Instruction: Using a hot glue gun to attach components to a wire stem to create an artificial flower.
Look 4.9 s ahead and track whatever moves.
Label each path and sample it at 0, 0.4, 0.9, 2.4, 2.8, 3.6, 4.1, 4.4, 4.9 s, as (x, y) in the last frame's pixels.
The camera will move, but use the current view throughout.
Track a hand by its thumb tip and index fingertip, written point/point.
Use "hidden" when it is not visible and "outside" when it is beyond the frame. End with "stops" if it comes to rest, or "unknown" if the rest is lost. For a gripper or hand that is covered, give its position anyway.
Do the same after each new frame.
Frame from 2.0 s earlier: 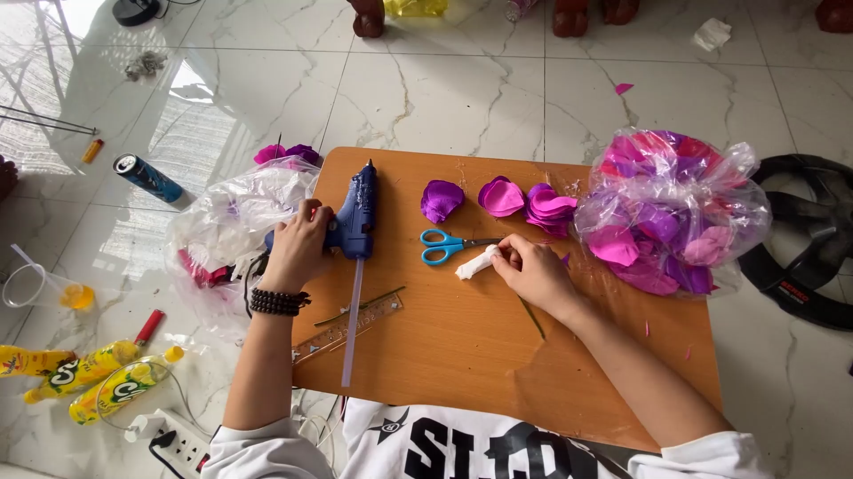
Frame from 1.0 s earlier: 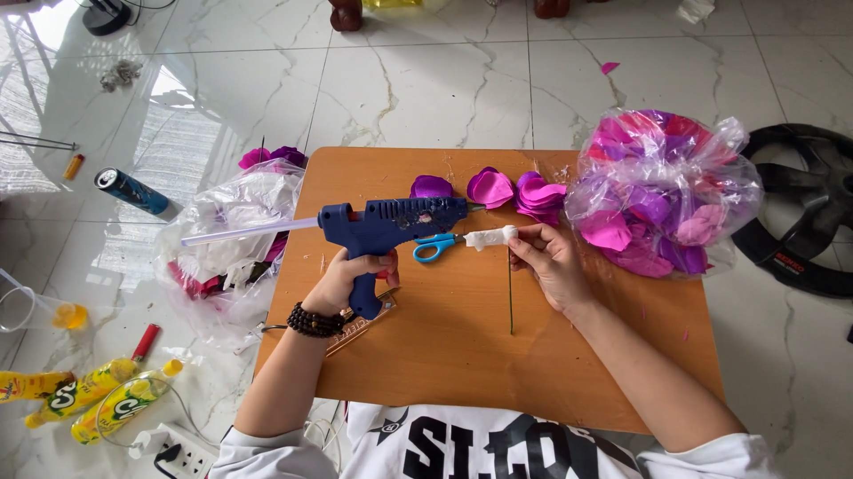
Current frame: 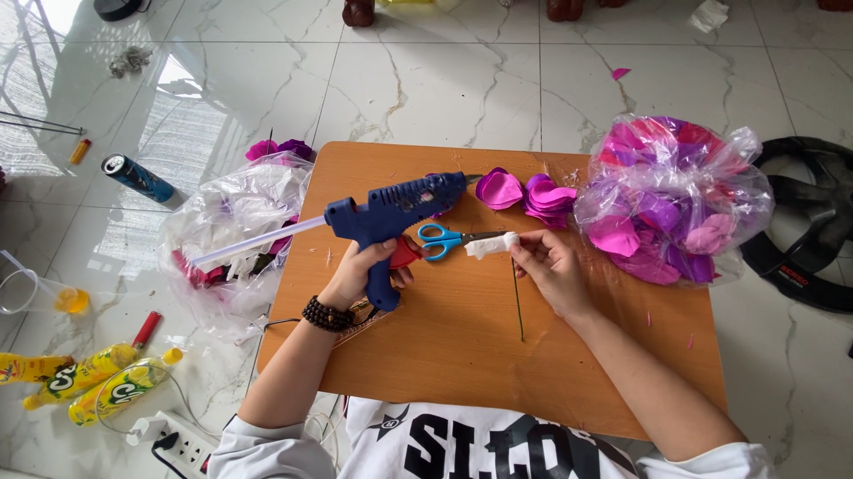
blue hot glue gun: (389, 213) (391, 221) (388, 222) (423, 241) (425, 242) (420, 240) (421, 239) (423, 241) (427, 243)
left hand: (394, 246)/(408, 238) (403, 251)/(411, 254) (399, 254)/(405, 266) (427, 275)/(428, 253) (427, 275)/(431, 250) (425, 270)/(429, 253) (425, 271)/(426, 251) stops

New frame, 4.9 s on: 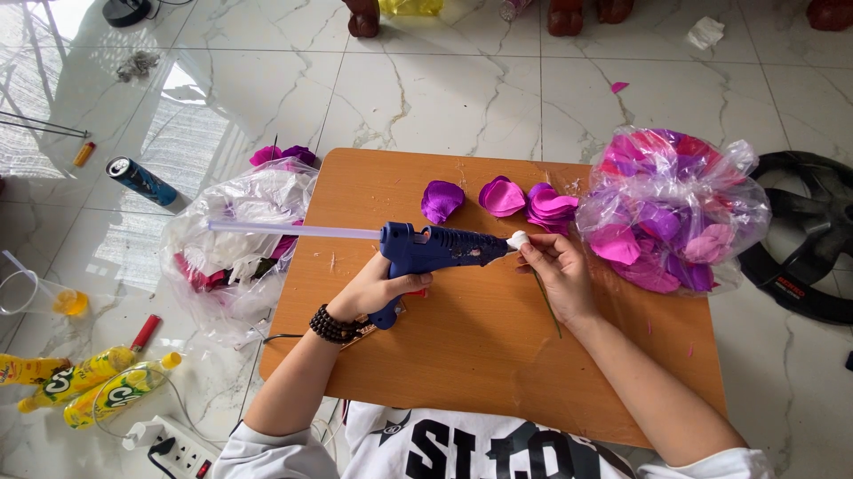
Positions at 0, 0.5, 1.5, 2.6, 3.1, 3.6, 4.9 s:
blue hot glue gun: (432, 249) (433, 249) (437, 251) (430, 247) (373, 210) (374, 221) (371, 223)
wire stem with white tissue bud: (518, 242) (517, 242) (520, 242) (520, 244) (522, 245) (516, 248) (499, 267)
left hand: (430, 283)/(431, 260) (430, 283)/(432, 266) (435, 282)/(435, 270) (430, 278)/(432, 262) (367, 241)/(362, 212) (363, 257)/(349, 218) (496, 281)/(498, 277)
right hand: (525, 245)/(529, 238) (524, 244)/(530, 238) (525, 245)/(530, 239) (527, 248)/(533, 240) (532, 248)/(534, 237) (528, 250)/(529, 233) (510, 262)/(506, 253)

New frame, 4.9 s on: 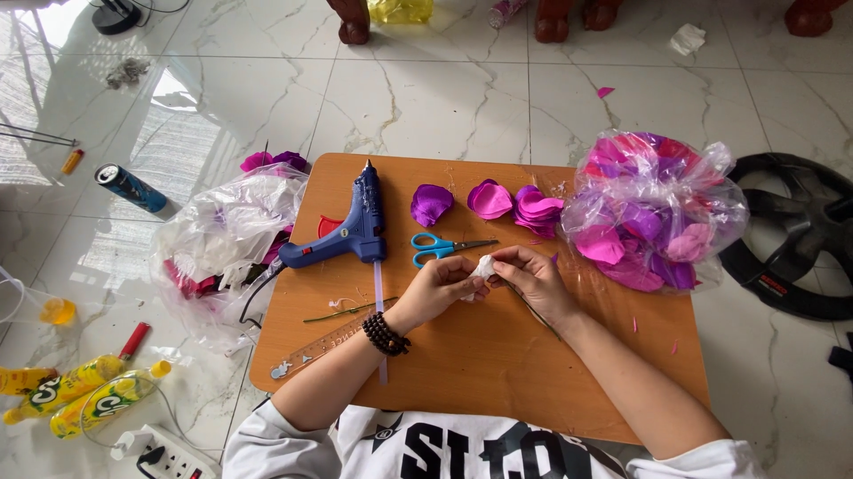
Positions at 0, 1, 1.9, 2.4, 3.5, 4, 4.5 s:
left hand: (483, 281)/(486, 278) (485, 279)/(485, 277) (481, 277)/(483, 276) (478, 277)/(480, 274) (480, 270)/(479, 263) stops

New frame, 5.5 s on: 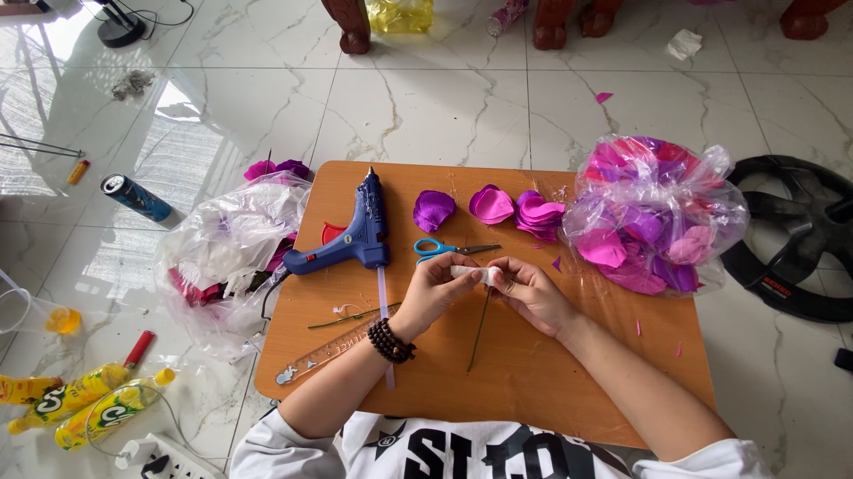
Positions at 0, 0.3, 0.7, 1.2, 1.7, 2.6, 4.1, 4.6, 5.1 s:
wire stem with white tissue bud: (490, 278) (492, 280) (491, 278) (493, 278) (490, 280) (491, 283) (494, 290) (489, 272) (489, 307)
left hand: (480, 274)/(476, 267) (491, 279)/(486, 271) (488, 277)/(484, 271) (490, 278)/(487, 270) (488, 277)/(484, 271) (486, 279)/(485, 281) (491, 296)/(489, 297) (482, 294)/(488, 253) (493, 312)/(495, 295)
right hand: (495, 276)/(488, 269) (495, 277)/(490, 275) (496, 276)/(491, 274) (497, 277)/(492, 276) (494, 277)/(492, 277) (493, 280)/(492, 275) (492, 287)/(495, 290) (504, 279)/(494, 281) (495, 295)/(483, 297)

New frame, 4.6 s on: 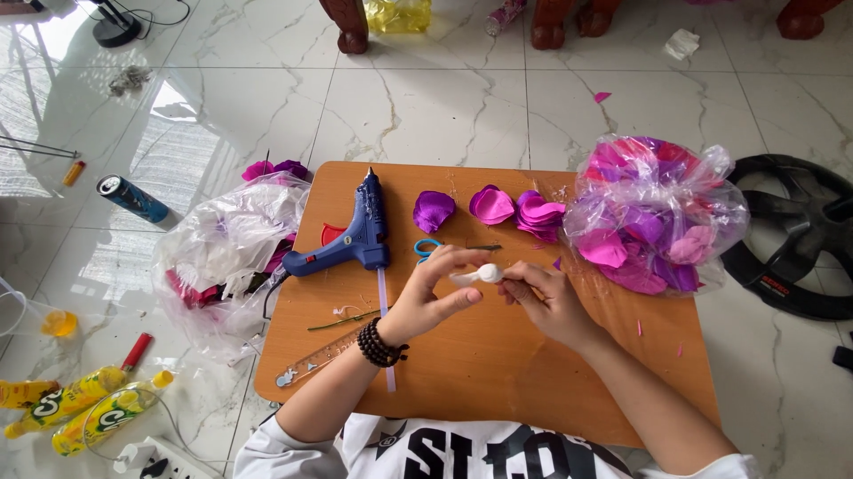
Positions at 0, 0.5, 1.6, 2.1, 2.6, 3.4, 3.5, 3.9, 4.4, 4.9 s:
wire stem with white tissue bud: (489, 274) (490, 309) (466, 275) (498, 241) (472, 270) (441, 296) (447, 295) (432, 301) (433, 300) (477, 258)
left hand: (482, 296)/(488, 255) (494, 315)/(495, 297) (475, 281)/(479, 271) (462, 265)/(460, 228) (465, 268)/(474, 256) (465, 270)/(470, 266) (465, 269)/(473, 265) (471, 274)/(476, 269) (478, 280)/(479, 274) (468, 268)/(481, 270)
right hand: (505, 281)/(494, 283) (495, 297)/(483, 299) (490, 300)/(489, 302) (519, 277)/(512, 274) (518, 295)/(504, 289) (486, 312)/(476, 307) (492, 314)/(482, 305) (478, 317)/(474, 316) (475, 330)/(474, 329) (507, 299)/(493, 305)

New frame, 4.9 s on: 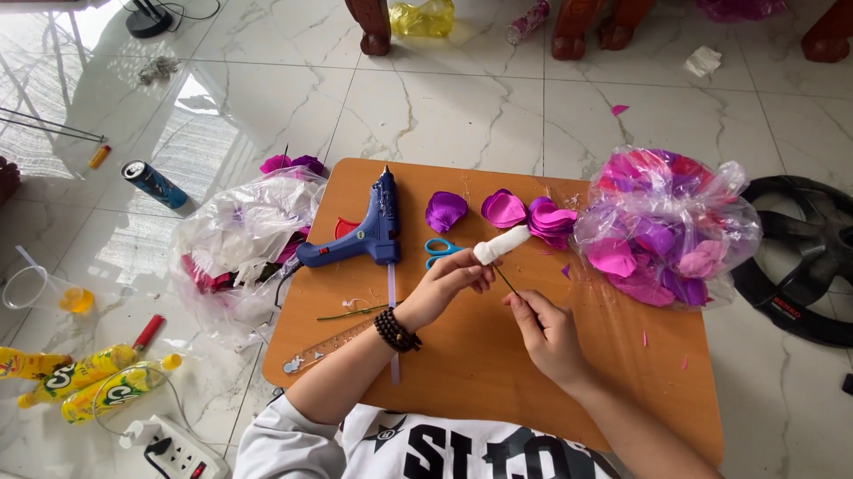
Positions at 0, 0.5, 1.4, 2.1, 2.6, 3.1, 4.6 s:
wire stem with white tissue bud: (489, 255) (474, 260) (482, 257) (504, 293) (503, 295) stops
left hand: (480, 265)/(492, 268) (467, 261)/(477, 255) (476, 260)/(487, 249) (499, 297)/(501, 292) (497, 298)/(498, 297) (494, 293)/(497, 295) (488, 293)/(481, 295)
right hand: (516, 297)/(502, 303) (506, 308)/(489, 312) (508, 301)/(494, 301) (507, 296)/(504, 280) (501, 301)/(502, 287) (499, 297)/(503, 285) (495, 302)/(489, 281)

